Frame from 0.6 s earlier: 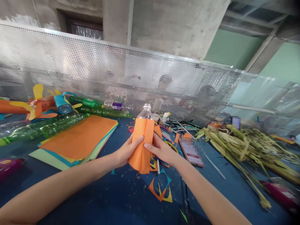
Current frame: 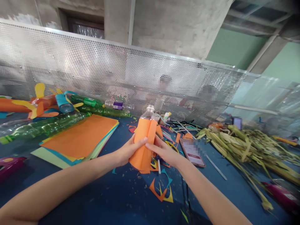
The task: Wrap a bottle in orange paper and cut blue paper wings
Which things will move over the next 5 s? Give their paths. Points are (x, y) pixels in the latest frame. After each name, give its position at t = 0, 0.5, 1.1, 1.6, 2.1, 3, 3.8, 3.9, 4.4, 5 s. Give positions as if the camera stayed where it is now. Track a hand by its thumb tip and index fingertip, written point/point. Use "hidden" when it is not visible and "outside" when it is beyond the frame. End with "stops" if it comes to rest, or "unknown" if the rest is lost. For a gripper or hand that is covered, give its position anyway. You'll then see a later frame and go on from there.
clear plastic bottle wrapped in orange paper: (145, 141) (143, 142) (135, 135) (131, 136) (131, 137) (132, 153) stops
left hand: (147, 139)/(147, 134) (144, 138)/(145, 135) (139, 139)/(133, 131) (134, 136)/(132, 133) (135, 136)/(132, 133) (128, 149)/(137, 129) (122, 151)/(128, 143) (122, 150)/(127, 144) (123, 150)/(130, 145) (123, 147)/(130, 146)
right hand: (147, 144)/(143, 132) (142, 149)/(141, 132) (139, 150)/(142, 135) (138, 150)/(139, 139) (138, 150)/(139, 136) (142, 158)/(138, 137) (141, 147)/(140, 139) (140, 147)/(139, 140) (139, 147)/(139, 143) (140, 147)/(137, 144)

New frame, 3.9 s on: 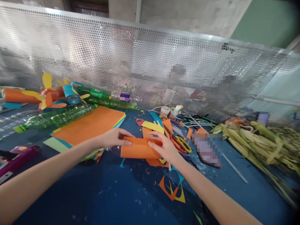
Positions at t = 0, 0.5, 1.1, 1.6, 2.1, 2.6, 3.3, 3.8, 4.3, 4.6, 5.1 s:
left hand: (130, 145)/(135, 139) (131, 145)/(138, 140) (131, 142)/(138, 141) (130, 147)/(137, 144) (126, 152)/(135, 141) (126, 152)/(134, 143) (126, 150)/(134, 142) (126, 149)/(134, 139) (127, 150)/(134, 140) (126, 149)/(134, 140) (126, 150)/(133, 145)
right hand: (149, 143)/(148, 135) (148, 143)/(148, 138) (150, 143)/(146, 139) (152, 148)/(146, 145) (153, 149)/(147, 145) (154, 150)/(147, 145) (152, 150)/(147, 143) (152, 146)/(147, 142) (152, 146)/(146, 142) (152, 147)/(146, 142) (153, 149)/(145, 145)

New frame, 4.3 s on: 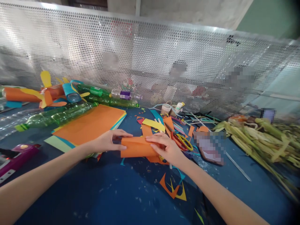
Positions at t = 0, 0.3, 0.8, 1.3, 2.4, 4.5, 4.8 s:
blue hot glue gun: hidden hidden hidden hidden (177, 150) (184, 131) (184, 131)
left hand: (127, 148)/(134, 138) (126, 147)/(134, 138) (126, 149)/(133, 143) (126, 149)/(133, 142) (125, 143)/(132, 139) stops
right hand: (153, 145)/(146, 140) (152, 145)/(146, 140) (153, 147)/(145, 143) (154, 148)/(146, 144) (179, 140)/(179, 140) (183, 134)/(173, 141) (182, 130)/(182, 139)

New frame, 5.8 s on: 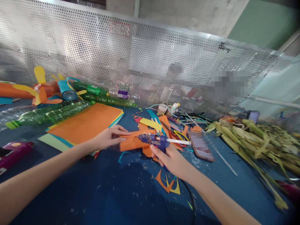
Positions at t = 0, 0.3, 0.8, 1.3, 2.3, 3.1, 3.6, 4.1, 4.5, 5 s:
blue hot glue gun: (157, 142) (152, 139) (168, 135) (172, 133) (144, 140) (152, 137) (175, 136) (174, 160) (175, 163) (175, 163)
right hand: (151, 145)/(154, 154) (146, 143)/(149, 152) (160, 138)/(162, 146) (164, 137)/(168, 144) (138, 145)/(139, 153) (146, 142)/(145, 147) (169, 140)/(169, 146) (174, 158)/(174, 149) (152, 148)/(148, 129) (151, 143)/(149, 131)

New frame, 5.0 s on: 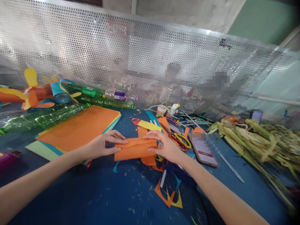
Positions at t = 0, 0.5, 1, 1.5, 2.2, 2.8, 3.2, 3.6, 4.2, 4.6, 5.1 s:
clear plastic bottle wrapped in orange paper: (132, 149) (132, 149) (132, 150) (132, 149) (132, 148) (132, 149) (149, 122) (142, 126) (149, 146) (160, 138) (159, 141)
left hand: (120, 149)/(127, 144) (119, 150)/(128, 144) (119, 150)/(126, 145) (118, 152)/(123, 148) (117, 149)/(119, 142) (120, 158)/(124, 139) (125, 111)/(116, 104) (144, 116)/(144, 116) (153, 130)/(153, 122) (164, 149)/(154, 120) (166, 153)/(157, 121)
right hand: (149, 150)/(147, 136) (149, 151)/(146, 140) (149, 151)/(146, 144) (152, 151)/(146, 148) (161, 136)/(158, 135) (145, 158)/(141, 140) (162, 129)/(159, 122) unknown

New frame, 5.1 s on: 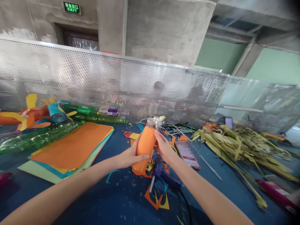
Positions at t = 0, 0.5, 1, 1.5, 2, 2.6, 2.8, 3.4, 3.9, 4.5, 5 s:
clear plastic bottle wrapped in orange paper: (145, 148) (144, 148) (144, 147) (146, 142) (147, 141) (148, 140) (148, 139) (148, 137) (151, 135) (153, 134) (154, 133)
left hand: (149, 156)/(142, 132) (146, 156)/(141, 134) (145, 157)/(141, 134) (144, 163)/(138, 134) (142, 152)/(141, 132) (147, 158)/(145, 141) (146, 158)/(141, 139) (143, 155)/(142, 141) (142, 149)/(143, 145) (142, 148)/(140, 144) (142, 149)/(142, 145)
right hand: (154, 132)/(150, 131) (147, 140)/(148, 132) (145, 143)/(147, 131) (146, 138)/(150, 129) (150, 135)/(150, 130) (149, 139)/(148, 134) (147, 139)/(148, 133) (149, 139)/(152, 127) (151, 135)/(152, 130) (153, 133)/(154, 131) (154, 133)/(154, 130)

